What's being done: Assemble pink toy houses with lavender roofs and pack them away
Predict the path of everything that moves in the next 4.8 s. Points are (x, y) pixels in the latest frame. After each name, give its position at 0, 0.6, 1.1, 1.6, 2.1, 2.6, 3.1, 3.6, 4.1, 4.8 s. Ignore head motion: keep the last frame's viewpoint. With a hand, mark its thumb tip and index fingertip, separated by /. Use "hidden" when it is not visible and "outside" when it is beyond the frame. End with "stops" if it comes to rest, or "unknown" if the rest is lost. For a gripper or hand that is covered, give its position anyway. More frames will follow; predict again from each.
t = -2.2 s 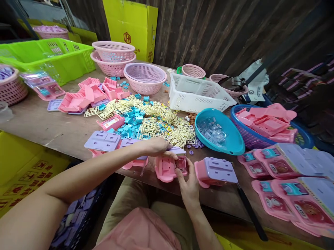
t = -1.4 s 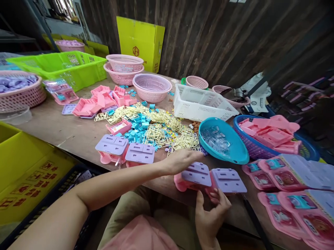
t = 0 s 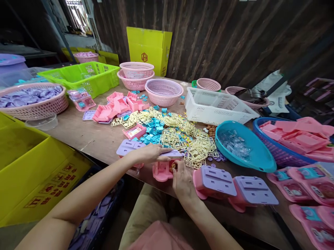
pink toy house with lavender roof: (130, 151) (130, 151) (130, 151) (130, 151) (130, 151) (134, 154) (136, 155) (134, 154) (132, 156) (130, 157)
small brown toy figure: hidden hidden hidden hidden hidden hidden hidden (146, 146) (142, 156) hidden
left hand: (171, 159)/(173, 150) (170, 158)/(173, 149) (171, 158)/(173, 152) (175, 168)/(172, 154) (176, 180)/(180, 153) (130, 159)/(137, 142) (133, 159)/(137, 142) (137, 145)/(135, 139) (135, 146)/(135, 142) (134, 146)/(135, 142)
right hand: (177, 168)/(172, 163) (176, 168)/(172, 159) (171, 168)/(179, 156) (174, 171)/(178, 157) (175, 135)/(172, 135) (167, 133)/(167, 133) (163, 130)/(166, 129) (148, 145)/(141, 140) (142, 154)/(138, 158) (139, 154)/(133, 154)

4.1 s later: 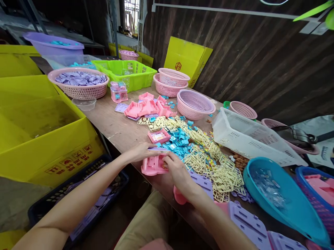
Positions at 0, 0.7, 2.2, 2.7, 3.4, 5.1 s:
pink toy house with lavender roof: (196, 189) (196, 189) (198, 190) (198, 189) (208, 192) (208, 192)
pink toy house with lavender roof: (156, 162) (154, 162) (165, 171) (164, 162) (170, 165) (170, 165)
pink toy house with lavender roof: (287, 243) (287, 243) (287, 243) outside outside outside
left hand: (161, 153)/(159, 147) (161, 153)/(159, 147) (162, 177)/(171, 159) (180, 190)/(193, 172) (180, 149)/(182, 145) (251, 178)/(253, 185)
right hand: (166, 163)/(160, 166) (165, 163)/(158, 161) (190, 186)/(193, 171) (269, 229)/(268, 217) (244, 195)/(239, 187) (256, 185)/(250, 187)

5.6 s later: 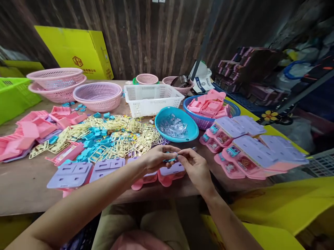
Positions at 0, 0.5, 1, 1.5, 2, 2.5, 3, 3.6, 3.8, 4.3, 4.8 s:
pink toy house with lavender roof: (171, 172) (171, 172) (173, 167) (172, 166) (173, 166) stops
handful of small blue plastic parts: (170, 163) (159, 161) hidden hidden hidden hidden hidden (137, 186) (132, 192) hidden hidden
small blue plastic clip: hidden (181, 175) (169, 181) (170, 179) (170, 179) hidden hidden hidden hidden hidden hidden
small blue plastic clip: hidden hidden hidden hidden hidden hidden hidden hidden hidden (138, 198) (141, 183)
left hand: (180, 155)/(181, 152) (172, 154)/(173, 156) (172, 171)/(158, 161) (172, 171)/(160, 159) (172, 171)/(161, 159) (172, 171)/(162, 160) (172, 171)/(163, 161) (135, 168)/(144, 175) (137, 177)/(139, 178) (137, 199)/(134, 206) unknown
right hand: (178, 155)/(176, 154) (181, 177)/(180, 179) (168, 180)/(166, 181) (170, 179)/(167, 180) (170, 179)/(166, 179) (169, 179)/(165, 179) (168, 177)/(166, 177) (140, 190)/(136, 184) (139, 190)/(134, 190) (135, 202)/(138, 208) (137, 182)/(141, 186)

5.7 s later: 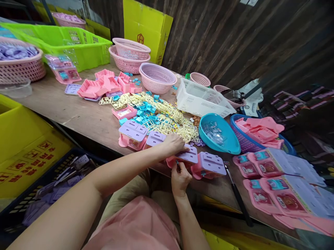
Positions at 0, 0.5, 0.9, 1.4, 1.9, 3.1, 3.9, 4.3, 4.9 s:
handful of small blue plastic parts: hidden hidden hidden (164, 146) hidden hidden hidden hidden (146, 143)
left hand: (189, 150)/(178, 146) (189, 150)/(180, 147) (189, 150)/(181, 146) (161, 126)/(177, 142) (160, 141)/(163, 145) (163, 140)/(154, 135) (164, 140)/(156, 136) (163, 138)/(153, 135) (140, 123)/(158, 133)
right hand: (177, 162)/(173, 166) (175, 161)/(172, 162) (176, 159)/(173, 160) (164, 153)/(168, 147) (157, 148)/(154, 150) (153, 151)/(151, 156) (154, 153)/(150, 156) (158, 151)/(156, 152) (146, 146)/(149, 137)

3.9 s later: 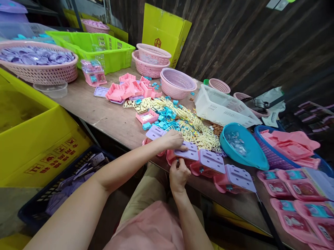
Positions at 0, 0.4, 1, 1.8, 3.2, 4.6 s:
pink toy house with lavender roof: (155, 135) (155, 135) (155, 135) (155, 143) (158, 145) (155, 141)
left hand: (188, 148)/(178, 143) (187, 146)/(176, 142) (172, 131)/(187, 142) (157, 137)/(156, 131) (157, 139)/(157, 134) (172, 143)/(177, 130)
right hand: (178, 160)/(173, 163) (182, 159)/(178, 160) (176, 155)/(178, 145) (158, 155)/(153, 158) (148, 154)/(146, 157) (216, 160)/(217, 150)

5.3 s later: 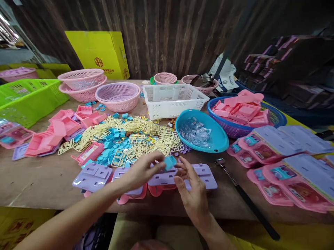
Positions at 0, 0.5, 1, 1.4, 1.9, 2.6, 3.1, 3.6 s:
pink toy house with lavender roof: (201, 178) (201, 183) (204, 173) (211, 173) stops
blue plastic toy balcony piece: (170, 162) (211, 201) (214, 192) (219, 183) (212, 180) (206, 175) (208, 176) (210, 175)
left hand: (164, 162)/(161, 168) (206, 192)/(205, 184) (207, 178)/(203, 157) (208, 172)/(201, 159) (204, 171)/(197, 160) (205, 175)/(193, 157) (212, 181)/(191, 155) (217, 181)/(194, 156)
right hand: (178, 175)/(179, 158) (215, 203)/(211, 188) (212, 198)/(218, 192) (217, 189)/(220, 180) (213, 185)/(213, 176) (212, 185)/(211, 178) (216, 183)/(212, 181) (218, 176)/(219, 171)

